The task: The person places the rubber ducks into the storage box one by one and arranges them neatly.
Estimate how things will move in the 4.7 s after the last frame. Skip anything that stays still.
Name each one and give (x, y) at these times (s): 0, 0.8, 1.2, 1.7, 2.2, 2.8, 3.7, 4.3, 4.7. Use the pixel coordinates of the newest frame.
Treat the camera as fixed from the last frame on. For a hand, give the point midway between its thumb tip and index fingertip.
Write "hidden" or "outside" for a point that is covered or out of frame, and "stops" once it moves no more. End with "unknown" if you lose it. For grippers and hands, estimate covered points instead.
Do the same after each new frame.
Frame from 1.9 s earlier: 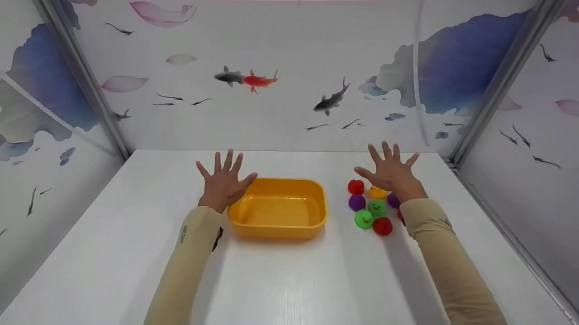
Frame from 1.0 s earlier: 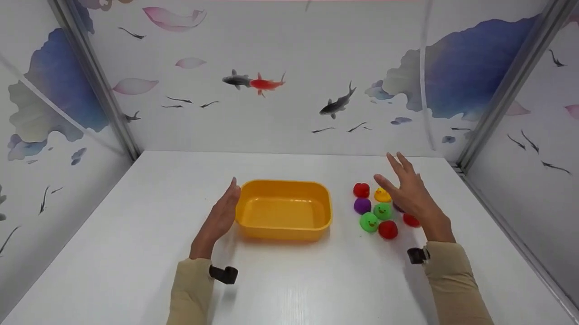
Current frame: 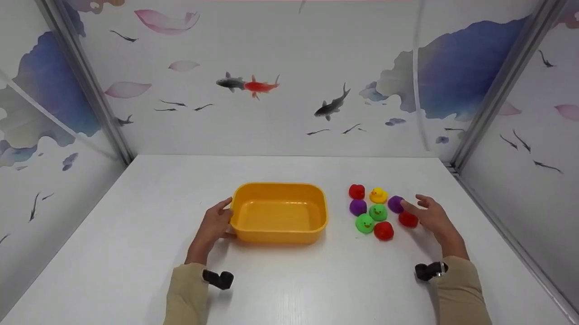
red rubber duck: (408, 218) (408, 219) (406, 213) (400, 204) (388, 199) (375, 192) (336, 182) (308, 177) (292, 181)
right hand: (412, 199) (411, 215) (408, 211) (402, 201) (390, 195) (379, 188) (339, 181) (312, 175) (296, 179)

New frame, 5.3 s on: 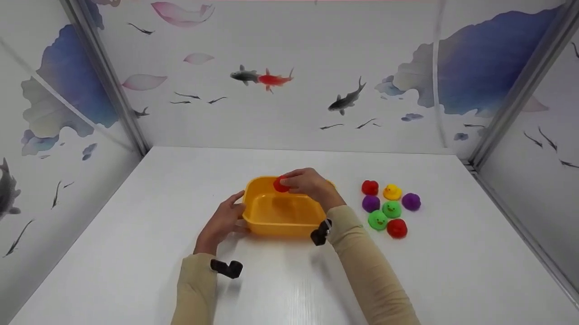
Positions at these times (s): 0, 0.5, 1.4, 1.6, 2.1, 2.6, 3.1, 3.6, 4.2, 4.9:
red rubber duck: (281, 184) (268, 190) (265, 199) stops
right hand: (286, 182) (273, 187) (269, 197) (272, 194) (291, 182) (318, 181) (346, 177) (390, 166) (424, 175) (421, 192)

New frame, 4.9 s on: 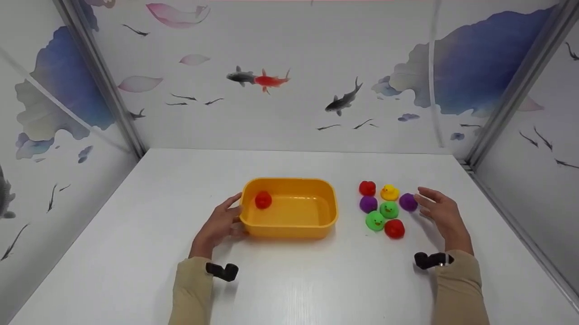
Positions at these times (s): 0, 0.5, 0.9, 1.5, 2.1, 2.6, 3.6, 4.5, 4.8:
purple rubber duck: (408, 202) (408, 202) (408, 201) (408, 197) (404, 183) (382, 180) (337, 186) (297, 182) (290, 188)
right hand: (418, 192) (416, 197) (413, 198) (414, 194) (408, 177) (386, 176) (340, 183) (300, 180) (293, 186)

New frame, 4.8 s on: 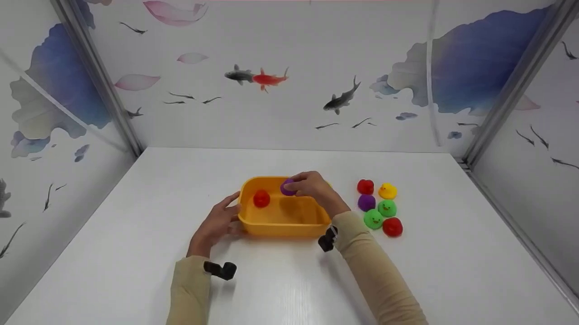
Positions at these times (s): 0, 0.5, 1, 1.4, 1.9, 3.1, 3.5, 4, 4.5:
purple rubber duck: (289, 187) (282, 194) (279, 198) stops
right hand: (292, 184) (284, 193) (280, 197) (284, 194) (298, 185) (380, 184) (384, 189) (380, 194) (376, 194)

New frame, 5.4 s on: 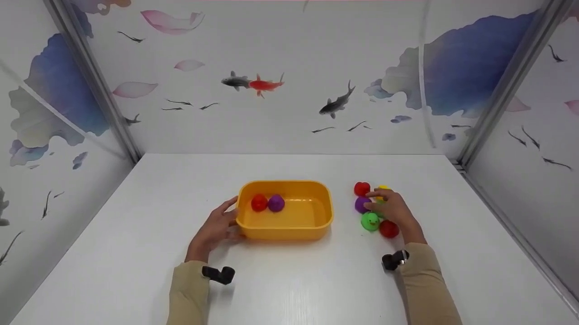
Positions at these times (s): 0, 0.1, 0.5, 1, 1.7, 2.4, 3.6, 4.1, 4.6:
purple rubber duck: (364, 205) (364, 205) (364, 204) (360, 193) (335, 184) (307, 185) (294, 204) stops
right hand: (368, 201) (369, 201) (369, 201) (366, 192) (340, 182) (309, 185) (294, 203) (298, 195) (324, 189)

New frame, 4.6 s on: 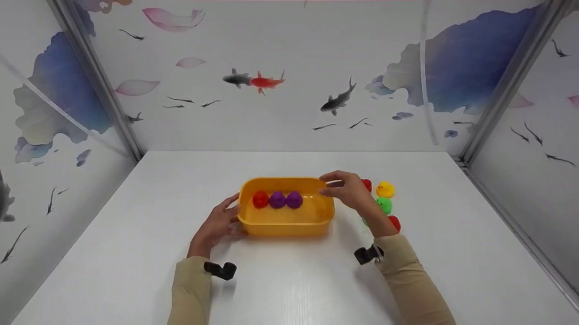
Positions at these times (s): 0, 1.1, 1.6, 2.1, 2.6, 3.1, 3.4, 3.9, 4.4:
green rubber duck: (384, 205) (384, 205) (384, 205) (382, 205) (381, 205) (379, 197) (377, 187) (356, 180) (330, 175)
right hand: (324, 186) (382, 190) (387, 195) (385, 201) (384, 202) (384, 193) (382, 186) (362, 178) (336, 173)

